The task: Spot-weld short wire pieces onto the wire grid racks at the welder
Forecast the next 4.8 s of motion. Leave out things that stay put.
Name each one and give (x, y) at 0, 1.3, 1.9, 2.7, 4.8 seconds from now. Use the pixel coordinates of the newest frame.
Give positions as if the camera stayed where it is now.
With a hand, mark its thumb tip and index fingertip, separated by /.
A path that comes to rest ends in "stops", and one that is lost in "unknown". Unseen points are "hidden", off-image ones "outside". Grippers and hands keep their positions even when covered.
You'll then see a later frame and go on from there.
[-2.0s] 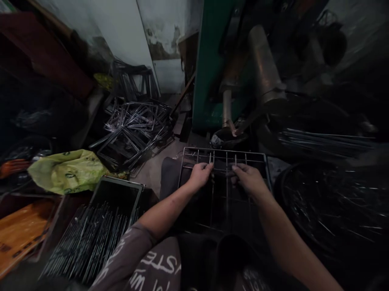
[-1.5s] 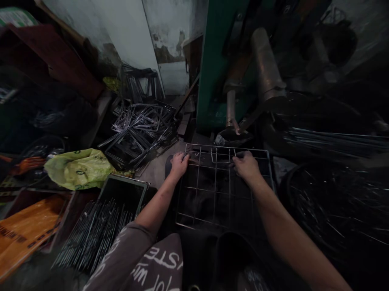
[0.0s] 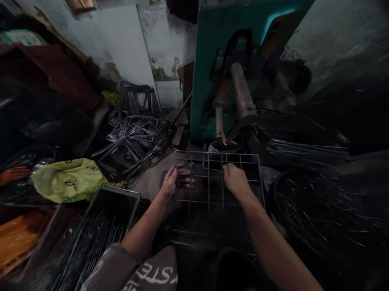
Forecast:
wire grid rack: (216, 192) (222, 184) (222, 185) (239, 189) (233, 204)
small rectangular wire loop: (215, 162) (216, 156) (215, 156) (235, 157) (232, 166)
left hand: (177, 171)/(182, 167) (182, 164)/(185, 162) (181, 164)/(186, 161) (200, 158)/(204, 158) (195, 178)/(205, 183)
right hand: (225, 168)/(225, 172) (226, 159)/(226, 160) (226, 157)/(226, 159) (248, 159)/(245, 162) (272, 163)/(270, 159)

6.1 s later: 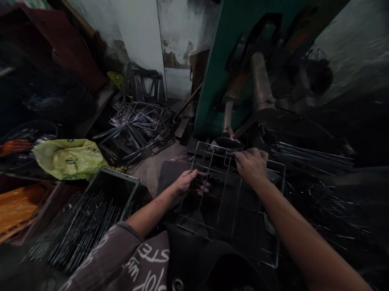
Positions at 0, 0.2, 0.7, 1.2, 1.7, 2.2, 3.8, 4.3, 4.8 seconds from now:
wire grid rack: (231, 197) (231, 197) (236, 192) (240, 184) (240, 180) (231, 185) (216, 170) (229, 187) (225, 182)
small rectangular wire loop: (235, 160) (235, 160) (239, 154) (242, 146) (241, 145) (235, 152) (218, 139) (225, 152) (225, 149)
left hand: (197, 170)/(205, 175) (197, 170)/(205, 175) (202, 166)/(210, 171) (206, 158)/(214, 164) (206, 158)/(214, 161) (197, 167)/(203, 170) (188, 162)/(191, 164) (190, 167)/(195, 170) (191, 162)/(198, 165)
right hand: (236, 157)/(234, 155) (236, 157)/(234, 156) (241, 153)/(238, 151) (244, 145)/(242, 145) (244, 143)/(241, 143) (281, 164)/(284, 154) unknown

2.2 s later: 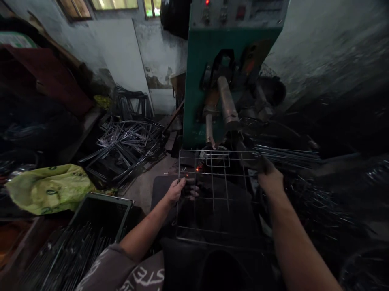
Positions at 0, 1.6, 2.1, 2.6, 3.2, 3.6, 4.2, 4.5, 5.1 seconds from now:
wire grid rack: (219, 192) (205, 179) (218, 195) (214, 190) stops
small rectangular wire loop: (218, 160) (202, 149) (210, 161) (209, 158) stops
left hand: (185, 179)/(193, 181) (177, 175)/(180, 177) (179, 180)/(185, 183) (180, 175)/(187, 177) stops

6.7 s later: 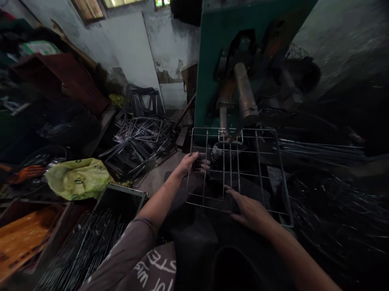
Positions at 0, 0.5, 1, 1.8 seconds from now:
wire grid rack: (236, 171) (232, 163) (234, 163) (224, 130)
small rectangular wire loop: (230, 137) (223, 130) (223, 131) (211, 104)
short straight wire rod: (230, 167) (229, 163) (231, 163) (220, 130)
left hand: (199, 152)/(204, 155) (196, 148)/(202, 151) (196, 150)/(202, 152) (188, 125)/(195, 125)
right hand: (235, 210)/(224, 189) (249, 201)/(245, 191) (256, 205)/(248, 194) (243, 153)/(240, 148)

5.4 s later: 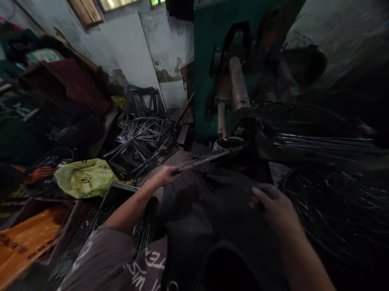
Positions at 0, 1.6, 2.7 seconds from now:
right hand: (253, 188)/(256, 190) (224, 144)/(230, 145) (231, 139)/(232, 144)

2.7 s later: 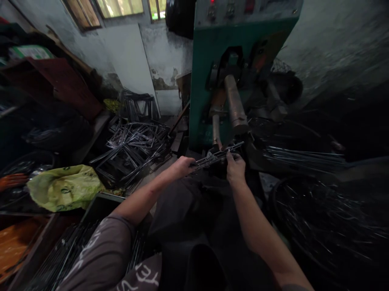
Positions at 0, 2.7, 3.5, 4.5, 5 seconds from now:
wire grid rack: (214, 157) hidden (227, 173) (226, 171) (233, 164)
right hand: (227, 152)/(228, 156) outside (257, 219)/(257, 212) (268, 224)/(267, 220) (256, 196)/(260, 195)

